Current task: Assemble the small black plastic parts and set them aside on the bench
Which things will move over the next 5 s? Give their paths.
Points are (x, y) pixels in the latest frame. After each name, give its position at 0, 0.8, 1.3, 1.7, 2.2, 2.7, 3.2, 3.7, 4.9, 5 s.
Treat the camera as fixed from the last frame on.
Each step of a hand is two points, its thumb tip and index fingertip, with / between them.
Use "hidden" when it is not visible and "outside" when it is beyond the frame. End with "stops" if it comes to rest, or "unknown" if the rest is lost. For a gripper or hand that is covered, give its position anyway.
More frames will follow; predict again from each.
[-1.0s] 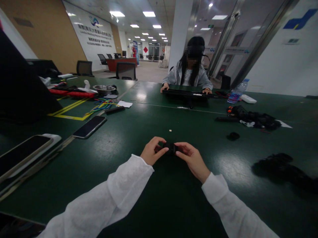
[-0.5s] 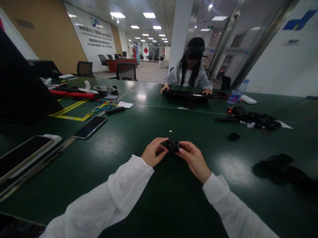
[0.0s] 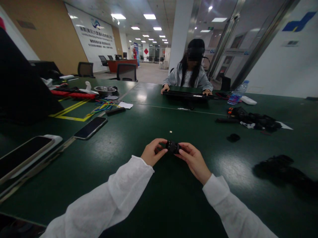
black round plastic cap: (169, 146) (167, 148) (168, 151) (166, 151) (168, 146) (167, 150) (166, 150) (169, 146) (162, 159) (165, 155)
black plastic mount base: (176, 148) (175, 150) (174, 151) (174, 152) (176, 148) (175, 151) (174, 151) (177, 149) (168, 159) (171, 156)
left hand: (166, 150)/(167, 142) (167, 149)/(167, 144) (166, 147)/(164, 151) (163, 143)/(162, 153) (166, 153)/(168, 142) (168, 150)/(163, 152) (163, 146)/(162, 156) (167, 152)/(168, 141) (164, 146)/(163, 153) (163, 146)/(165, 150)
right hand: (180, 151)/(181, 145) (179, 153)/(179, 146) (178, 155)/(177, 148) (178, 155)/(177, 148) (181, 151)/(181, 145) (179, 154)/(178, 147) (179, 154)/(177, 147) (182, 151)/(181, 146) (174, 159)/(171, 153) (175, 156)/(173, 152)

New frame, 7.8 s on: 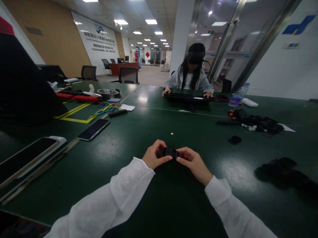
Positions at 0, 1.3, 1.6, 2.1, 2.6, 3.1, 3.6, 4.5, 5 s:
left hand: (170, 157)/(166, 149) (170, 156)/(162, 157) (169, 159)/(164, 157) (168, 153)/(168, 145) (164, 152)/(171, 144) (169, 156)/(169, 147) (169, 154)/(166, 159) (169, 159)/(171, 144) (170, 155)/(166, 153)
right hand: (178, 158)/(177, 153) (179, 157)/(177, 153) (179, 155)/(177, 151) (181, 154)/(178, 151) (182, 152)/(179, 149) (181, 153)/(178, 150) (180, 155)/(176, 151) (182, 151)/(179, 150) (179, 158)/(178, 151)

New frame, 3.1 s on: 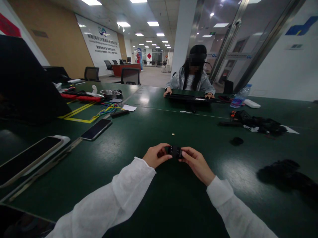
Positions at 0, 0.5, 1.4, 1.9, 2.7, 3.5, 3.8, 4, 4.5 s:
left hand: (170, 157)/(170, 147) (170, 155)/(167, 159) (170, 159)/(173, 145) (171, 155)/(167, 153) (171, 155)/(167, 152) (173, 159)/(169, 153) (170, 154)/(168, 159) (169, 153)/(167, 158) (171, 159)/(172, 152)

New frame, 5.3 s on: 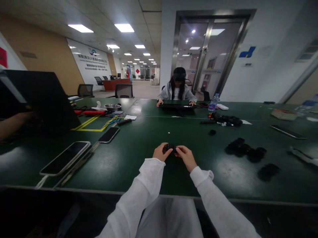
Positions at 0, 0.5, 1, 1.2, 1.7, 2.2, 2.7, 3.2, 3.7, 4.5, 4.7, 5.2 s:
black round plastic cap: (170, 149) (170, 158) (169, 158) (169, 158) (169, 155) (169, 146) (167, 142) (167, 140) (168, 142) (166, 145) (167, 142) (168, 142)
black plastic mount base: (175, 150) (175, 154) (174, 159) (174, 159) (175, 157) (173, 146) (171, 142) (172, 141) (172, 142) (170, 144) (172, 142) (173, 141)
left hand: (171, 149)/(169, 144) (169, 160)/(168, 155) (167, 154)/(165, 162) (169, 158)/(166, 159) (171, 160)/(168, 151) (168, 144)/(166, 148) (168, 147)/(166, 140) (168, 142)/(165, 144) (167, 143)/(166, 139) (165, 139)/(163, 145) (167, 143)/(168, 139) (167, 143)/(167, 137)

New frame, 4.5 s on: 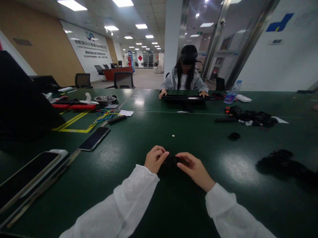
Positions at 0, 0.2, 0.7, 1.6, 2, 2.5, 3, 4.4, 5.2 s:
black round plastic cap: (169, 161) (170, 157) (172, 156) (173, 156) (173, 156) (171, 160) (171, 156) (172, 157) (158, 147)
black plastic mount base: (175, 161) (177, 157) (179, 157) (180, 158) (181, 157) (178, 160) (179, 158) (180, 158) (246, 145)
left hand: (167, 152)/(165, 160) (171, 159)/(172, 152) (170, 158)/(171, 147) (172, 163)/(172, 149) (173, 165)/(173, 150) (169, 157)/(166, 162) (170, 159)/(170, 149) (174, 164)/(174, 151) (153, 143)/(157, 142)
right hand: (179, 164)/(177, 157) (181, 160)/(180, 153) (182, 158)/(181, 152) (183, 157)/(181, 153) (184, 156)/(181, 152) (180, 162)/(179, 156) (182, 158)/(181, 154) (184, 157)/(181, 153) (245, 144)/(245, 139)

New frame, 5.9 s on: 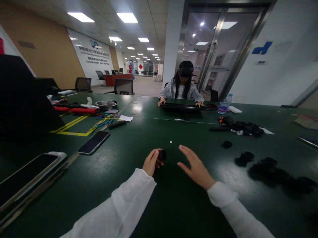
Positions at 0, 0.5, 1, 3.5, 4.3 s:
black round plastic cap: (162, 155) (181, 153) hidden (244, 152) (244, 152)
left hand: (159, 151)/(163, 151) (165, 156)/(169, 155) (165, 157)/(168, 158) (165, 157)/(168, 157) (164, 162)/(164, 151)

